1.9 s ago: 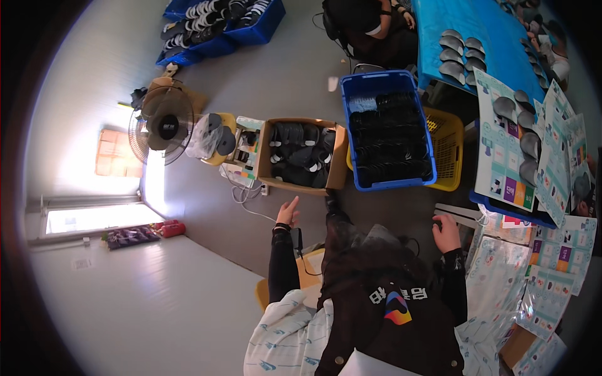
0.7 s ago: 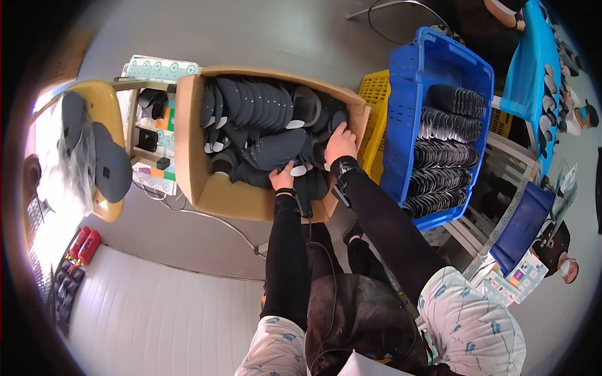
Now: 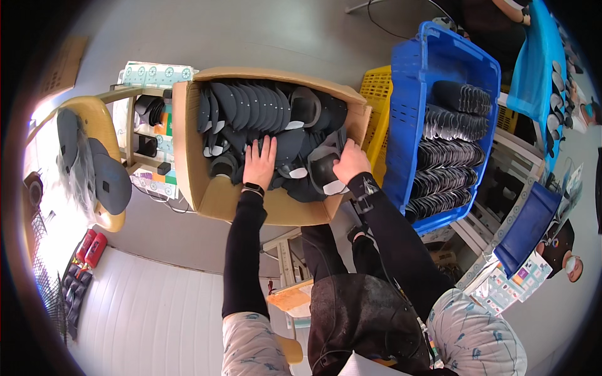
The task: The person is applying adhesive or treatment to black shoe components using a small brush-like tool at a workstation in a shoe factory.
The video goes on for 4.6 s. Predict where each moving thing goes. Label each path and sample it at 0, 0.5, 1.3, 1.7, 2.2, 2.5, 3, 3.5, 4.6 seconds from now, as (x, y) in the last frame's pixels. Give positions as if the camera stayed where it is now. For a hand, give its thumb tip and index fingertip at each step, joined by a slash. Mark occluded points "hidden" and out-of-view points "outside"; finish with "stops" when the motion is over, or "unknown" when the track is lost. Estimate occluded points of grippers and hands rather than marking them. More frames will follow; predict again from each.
thick stack of black shoe pieces: (325, 167) (372, 195) (488, 303) (497, 280) (499, 245) (504, 247) (508, 258) stops
smaller stack of black shoe pieces: (280, 148) (262, 208) (479, 302) (495, 278) (500, 258) (499, 258) (497, 258) (500, 254) (500, 254)
black shoe piece with white tab: hidden hidden hidden hidden hidden hidden hidden (489, 266) (512, 317)
left hand: (269, 157)/(273, 137) (252, 218)/(238, 199) (471, 294)/(482, 282) (485, 271)/(496, 264) (494, 251)/(503, 244) (492, 250)/(503, 243) (477, 261)/(481, 249) (481, 276)/(476, 267) (511, 320)/(515, 312)
right hand: (337, 161)/(347, 147) (368, 210)/(379, 179) (479, 294)/(481, 291) (489, 271)/(487, 268) (491, 235)/(488, 234) (492, 236)/(488, 239) (486, 254)/(490, 248) (490, 272)/(485, 262) (492, 336)/(500, 329)

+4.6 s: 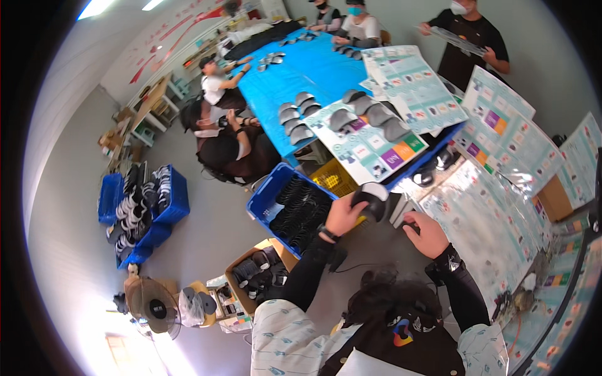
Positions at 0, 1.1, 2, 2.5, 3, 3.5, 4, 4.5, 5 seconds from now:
black shoe piece with white tab: (371, 201) (497, 260) (503, 251) (501, 252) (502, 252) (501, 252) (508, 252) stops
adhesive spray gun with hoses: (502, 303) (497, 299) (519, 259) (521, 256) (517, 265) (521, 261) (520, 264) (516, 261) (517, 257)
left hand: (368, 204)/(367, 197) (478, 252)/(472, 250) (489, 244)/(485, 242) (487, 247)/(484, 246) (488, 247)/(485, 246) (487, 245)/(485, 244) (494, 250)/(490, 246) (489, 246)/(486, 241) (477, 224)/(473, 224)
right hand: (405, 228)/(408, 213) (483, 310)/(496, 303) (510, 266)/(509, 263) (513, 264)/(511, 264) (511, 273)/(509, 272) (513, 269)/(511, 266) (512, 273)/(510, 272) (507, 269)/(505, 266) (505, 265)/(504, 261)

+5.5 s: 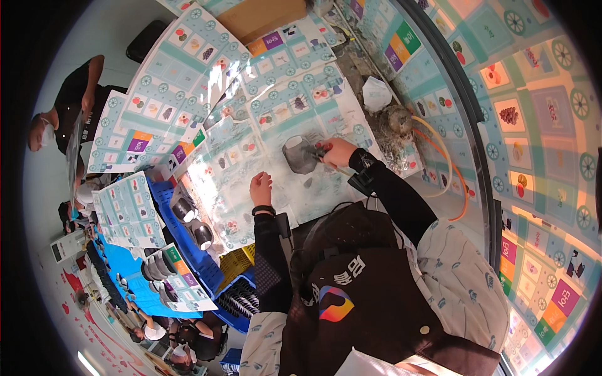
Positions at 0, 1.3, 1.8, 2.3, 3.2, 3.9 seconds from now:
black shoe piece with white tab: (299, 154) (200, 275) (174, 289) (171, 286) (173, 298) (173, 298)
adhesive spray gun with hoses: (320, 152) hidden (354, 195) (354, 195) hidden hidden
left hand: (265, 172)/(263, 173) (217, 268)/(186, 275) (185, 286)/(164, 287) (184, 282)/(162, 286) outside (265, 355)/(255, 356)
right hand: (326, 161)/(328, 162) (361, 164)/(357, 156) (307, 207)/(303, 200) (270, 233)/(264, 228) (209, 345)/(200, 349) (242, 364)/(234, 365)

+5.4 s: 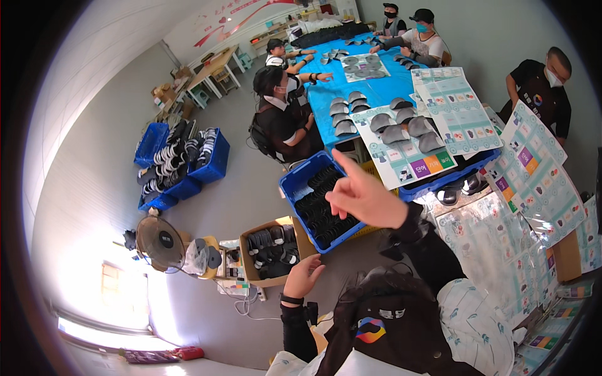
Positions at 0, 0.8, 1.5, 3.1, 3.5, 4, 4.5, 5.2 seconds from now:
left hand: (323, 268)/(319, 257) (340, 261)/(341, 268) (350, 264)/(350, 270) (352, 275)/(351, 280) (352, 278)/(351, 282) (355, 276)/(354, 279) (355, 276)/(353, 279) (349, 270)/(347, 270)
right hand: (328, 198)/(328, 154) (357, 215)/(352, 184) (380, 226)/(364, 211) (390, 241)/(381, 235) (386, 243)/(377, 238) (388, 239)/(379, 235) (387, 234)/(378, 226) (444, 291)/(429, 293)

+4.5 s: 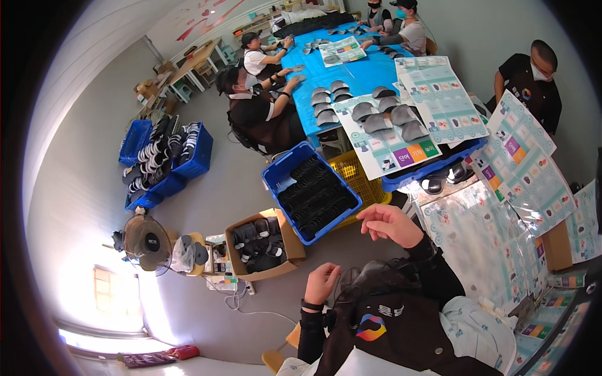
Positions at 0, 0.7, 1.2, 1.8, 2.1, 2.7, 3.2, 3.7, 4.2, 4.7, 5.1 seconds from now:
left hand: (339, 269)/(337, 271) (332, 262)/(330, 262) (252, 259)/(249, 250) (274, 255)/(276, 244) (308, 253)/(311, 248) (331, 261)/(326, 249) (241, 222)/(247, 202) (258, 226)/(260, 209) (273, 224)/(274, 208) (283, 226)/(281, 212) (289, 226)/(287, 213)
right hand: (369, 226)/(359, 217) (425, 290)/(408, 293) (370, 175)/(376, 171) (388, 308)/(363, 275) (359, 256)/(357, 239) (364, 257)/(366, 240) (324, 186)/(317, 164) (335, 185)/(326, 173) (348, 182)/(336, 174) (356, 184)/(343, 177) (358, 186)/(344, 180)

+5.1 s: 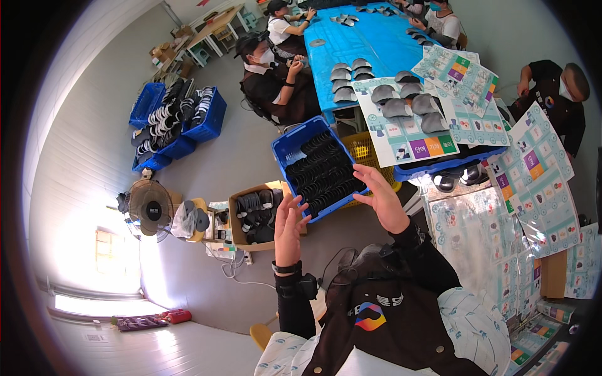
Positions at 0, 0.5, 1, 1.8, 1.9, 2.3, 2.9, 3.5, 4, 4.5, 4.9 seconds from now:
black shoe piece with white tab: hidden hidden hidden hidden hidden hidden hidden (433, 189) (426, 192) (315, 239) (295, 249)
left hand: (290, 209)/(290, 194) (360, 291)/(353, 278) (337, 298)/(317, 225) (384, 235)/(375, 226) (390, 226)/(381, 218) (394, 209)/(388, 203) (400, 201)/(394, 197) (402, 207)/(397, 202) (368, 195)/(375, 198) (306, 233)/(327, 219) (287, 247)/(295, 228)
right hand: (368, 176)/(354, 167) (350, 209)/(351, 182) (370, 203)/(370, 187) (445, 180)/(443, 188) (437, 179)/(437, 187) (431, 184)/(434, 191) (439, 186)/(440, 186) (434, 192)/(433, 195) (425, 207)/(427, 203) (344, 216)/(327, 199) (350, 234)/(344, 194)

